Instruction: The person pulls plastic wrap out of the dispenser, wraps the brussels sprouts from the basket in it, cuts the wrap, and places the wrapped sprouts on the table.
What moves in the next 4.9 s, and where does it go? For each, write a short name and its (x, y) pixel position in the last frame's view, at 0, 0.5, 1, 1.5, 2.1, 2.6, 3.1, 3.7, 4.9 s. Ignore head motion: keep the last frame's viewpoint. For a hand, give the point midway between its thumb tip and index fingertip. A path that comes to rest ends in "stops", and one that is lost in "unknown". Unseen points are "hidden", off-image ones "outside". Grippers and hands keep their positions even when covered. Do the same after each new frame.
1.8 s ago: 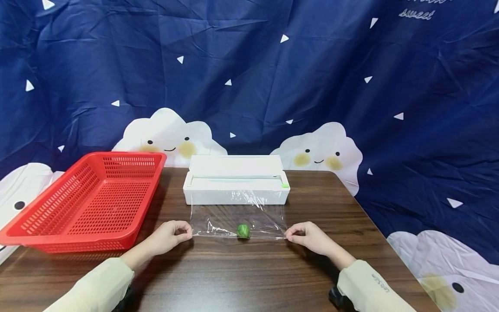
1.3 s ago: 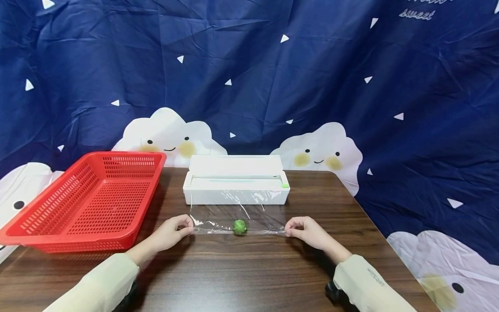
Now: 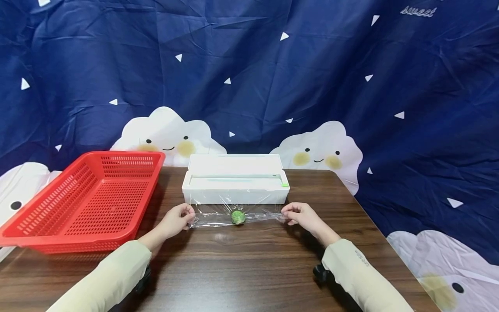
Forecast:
left hand: (200, 215) (201, 212) (202, 213) (201, 218) (201, 222) (202, 224) (204, 228) (205, 227) (200, 223)
right hand: (289, 213) (288, 213) (286, 215) (285, 218) (283, 223) stops

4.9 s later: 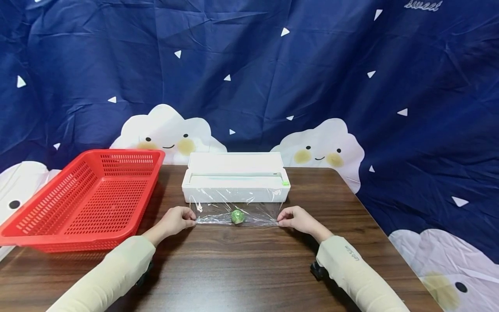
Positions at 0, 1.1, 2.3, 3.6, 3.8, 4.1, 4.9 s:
left hand: (201, 222) (224, 218) (230, 222) (227, 213) (228, 214) (230, 217) (232, 220)
right hand: (284, 223) (267, 215) (258, 222) (258, 217) stops

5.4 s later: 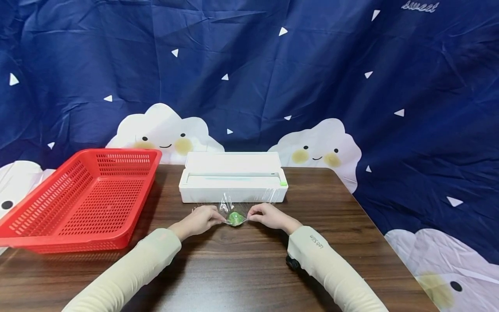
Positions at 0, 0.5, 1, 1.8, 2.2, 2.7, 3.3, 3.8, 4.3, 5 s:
left hand: (229, 222) (229, 223) (229, 217) (228, 213) (226, 216) (227, 219) (220, 220) (208, 221) (204, 219) (212, 215)
right hand: (254, 219) (255, 220) (255, 216) (256, 214) (256, 218) (256, 221) (263, 219) (273, 221) (275, 219) (276, 217)

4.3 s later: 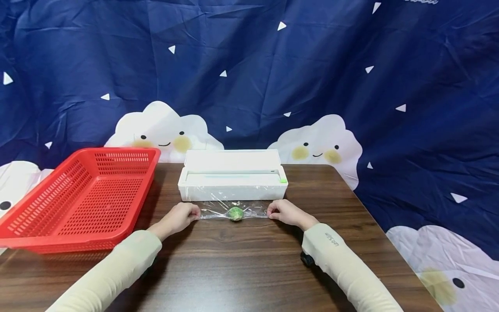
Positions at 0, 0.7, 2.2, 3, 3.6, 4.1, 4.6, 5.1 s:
clear plastic wrap sheet: (235, 207) (235, 207) (261, 211) stops
left hand: (204, 218) (212, 214) (260, 186) (277, 182) (286, 181) stops
right hand: (275, 217) (276, 215) (291, 186) (289, 186) stops

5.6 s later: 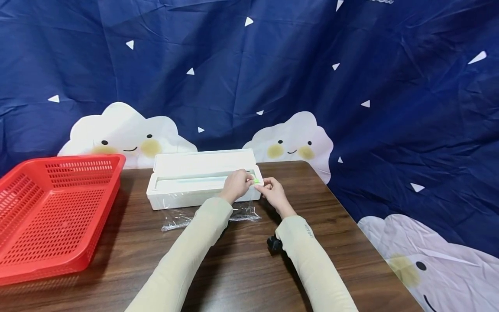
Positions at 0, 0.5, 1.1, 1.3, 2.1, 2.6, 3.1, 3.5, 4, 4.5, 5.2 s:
green slide cutter tab: (256, 181) (256, 182) (255, 182) (255, 181) (254, 182) (253, 182) (230, 183) (215, 183) (212, 185) (197, 184) (166, 187)
left hand: (259, 182) (259, 182) (259, 182) (258, 182) (258, 182) (255, 183) (235, 183) (221, 183) (216, 185) (202, 186) (170, 187)

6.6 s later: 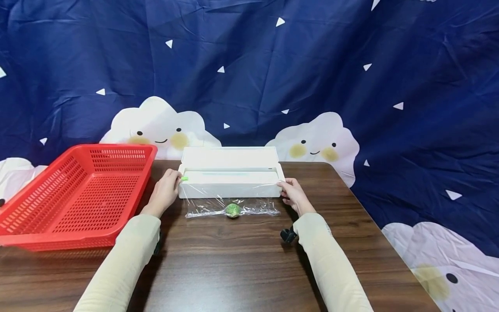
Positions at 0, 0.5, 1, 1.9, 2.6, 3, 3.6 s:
left hand: (186, 179) (189, 177) (187, 178) (186, 177) (186, 176) (185, 176) (200, 184)

